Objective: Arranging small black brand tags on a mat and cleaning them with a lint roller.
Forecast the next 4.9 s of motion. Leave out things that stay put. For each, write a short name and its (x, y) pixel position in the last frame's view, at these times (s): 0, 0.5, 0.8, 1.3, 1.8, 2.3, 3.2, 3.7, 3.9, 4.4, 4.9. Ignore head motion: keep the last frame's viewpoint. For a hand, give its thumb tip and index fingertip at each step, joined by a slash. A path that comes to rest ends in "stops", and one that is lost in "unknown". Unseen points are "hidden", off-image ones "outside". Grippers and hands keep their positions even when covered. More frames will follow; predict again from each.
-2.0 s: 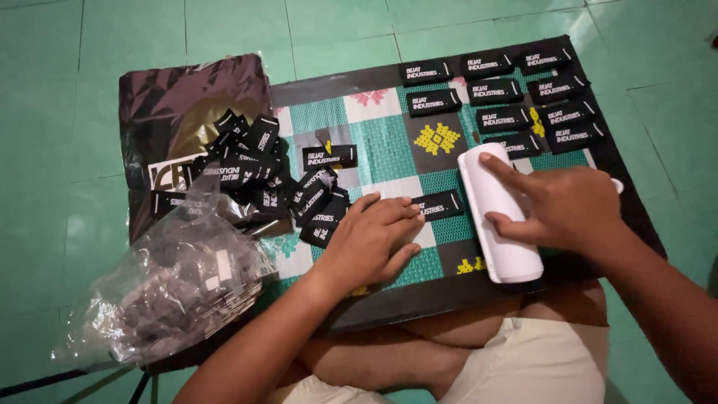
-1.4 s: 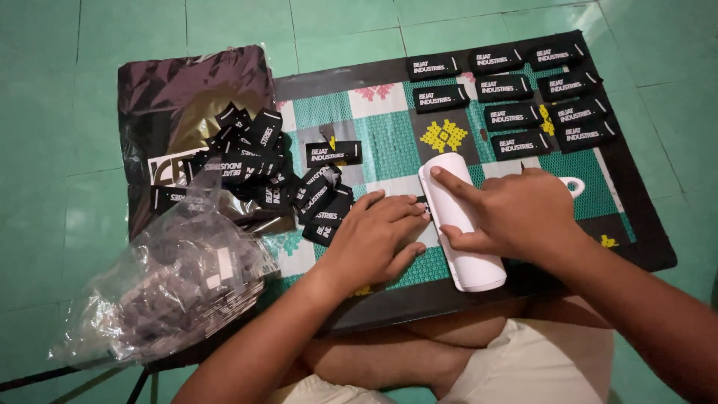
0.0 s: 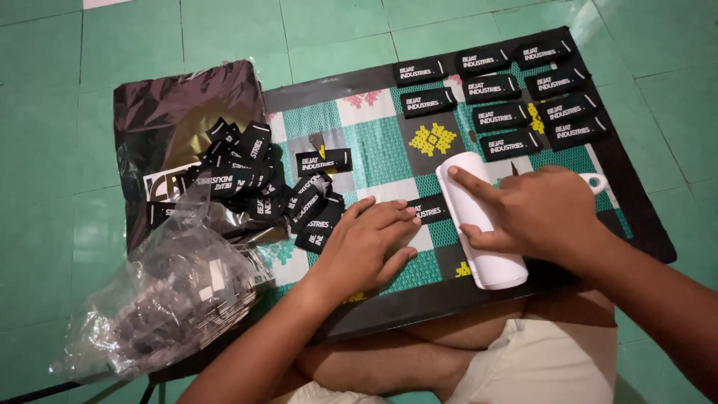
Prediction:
white lint roller: (482, 221) (508, 217) (454, 225) (463, 223) (469, 223) (475, 223) (471, 222) (455, 227) (456, 228) (466, 227) (478, 225)
black brand tag: (430, 210) (433, 209) (429, 209) (421, 210) (424, 210) (426, 209) (425, 209) (413, 210) (415, 211) (422, 210) (427, 210)
right hand: (467, 230)/(449, 169) (496, 228)/(489, 159) (440, 233)/(425, 172) (445, 233)/(432, 179) (450, 232)/(439, 176) (459, 235)/(445, 171) (456, 239)/(449, 165) (435, 237)/(423, 178) (437, 238)/(425, 178) (450, 237)/(434, 176) (462, 235)/(447, 175)

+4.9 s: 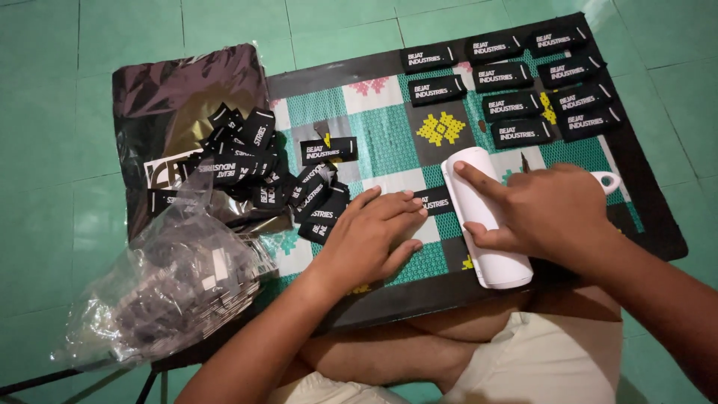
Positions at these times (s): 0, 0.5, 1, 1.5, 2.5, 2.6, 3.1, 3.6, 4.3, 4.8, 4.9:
white lint roller: (487, 218) (516, 213) (562, 207) (575, 198) stops
black brand tag: (434, 201) (440, 201) (441, 201) (438, 199) (445, 212) (449, 215) (455, 216) stops
left hand: (417, 241)/(425, 216) (417, 245)/(425, 214) (418, 246)/(424, 213) (421, 240)/(416, 217) (429, 233)/(431, 208) (433, 234)/(435, 213) (434, 233)/(435, 214) (432, 231)/(429, 221) (436, 230)/(433, 217) (448, 237)/(449, 224) (447, 234)/(446, 224)
right hand: (470, 228)/(455, 165) (511, 218)/(502, 156) (568, 212)/(564, 151) (469, 212)/(468, 200) (457, 220)/(463, 217) (463, 222)/(468, 222) (475, 226)/(479, 225) (485, 220)/(486, 220) stops

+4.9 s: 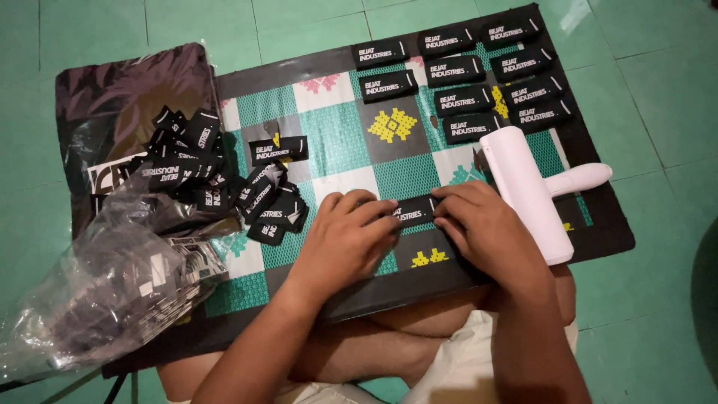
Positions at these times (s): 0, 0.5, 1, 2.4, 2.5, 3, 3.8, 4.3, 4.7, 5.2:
white lint roller: (526, 194) (526, 194) (526, 194) (526, 194) (526, 194) (526, 194) (536, 199) (542, 193) (395, 240) (357, 225)
black brand tag: (409, 212) (422, 209) (424, 209) (429, 210) (430, 209) (430, 209) (432, 215) (423, 211) (430, 205) (439, 198)
left hand: (398, 235)/(397, 225) (403, 227)/(408, 221) (405, 231)/(409, 226) (419, 247)/(425, 221) (420, 246)/(424, 222) (415, 242)/(416, 221) (511, 149)/(544, 151) (483, 172)/(524, 143) (326, 264)/(348, 227) (321, 252)/(321, 228)
right hand: (439, 218)/(443, 220) (450, 213)/(455, 215) (443, 206)/(451, 209) (452, 207)/(445, 192) (453, 207)/(446, 191) (452, 207)/(443, 196) (453, 214)/(455, 213) (446, 211)/(446, 194) (458, 209)/(461, 198) (460, 207)/(452, 187)

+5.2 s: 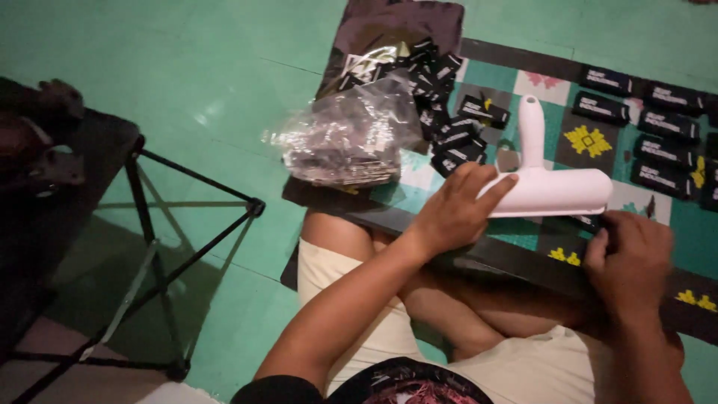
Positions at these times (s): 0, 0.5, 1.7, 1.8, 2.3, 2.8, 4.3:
black brand tag: (588, 220) (582, 219) (577, 216) stops
left hand: (486, 201)/(511, 178) (491, 195)/(509, 176) (486, 203)/(513, 177) (485, 202)/(513, 177) (488, 200)/(512, 173) (494, 203)/(509, 179) (501, 217)/(522, 187)

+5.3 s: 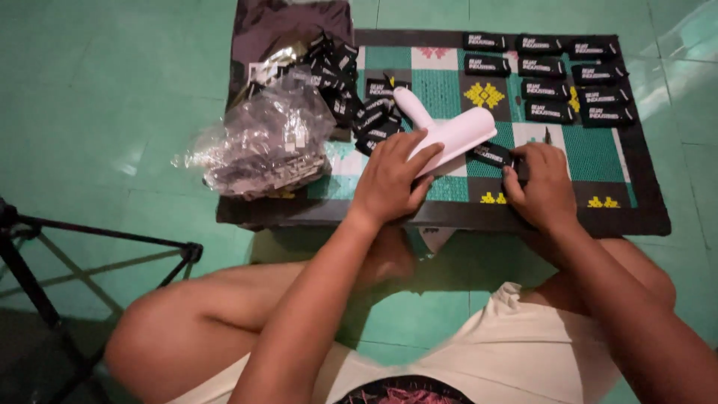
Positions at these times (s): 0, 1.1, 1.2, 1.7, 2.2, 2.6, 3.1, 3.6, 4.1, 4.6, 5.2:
left hand: (431, 178)/(440, 146) (436, 174)/(434, 126) (436, 175)/(432, 125) (432, 182)/(430, 133) (432, 183)/(427, 135) (434, 181)/(427, 132) (435, 181)/(428, 135) (435, 182)/(429, 135) (437, 187)/(432, 138) stops
right hand: (508, 169)/(516, 152) (496, 172)/(518, 139) (494, 172)/(518, 140) (493, 172)/(516, 138) (489, 176)/(515, 139) (489, 177)/(513, 141) (489, 175)/(516, 138) (489, 177)/(518, 138) (490, 180)/(514, 139) stops

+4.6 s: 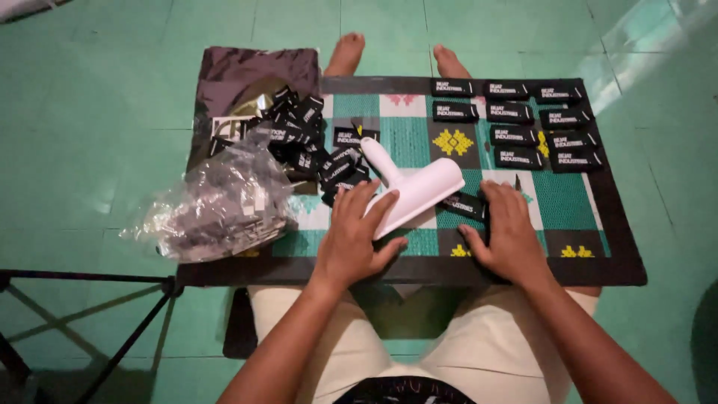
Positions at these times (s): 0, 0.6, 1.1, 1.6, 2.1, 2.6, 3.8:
right hand: (462, 228)/(482, 186) (459, 232)/(482, 190) (458, 243)/(482, 201) (458, 241)/(486, 192) (452, 228)/(472, 186) stops

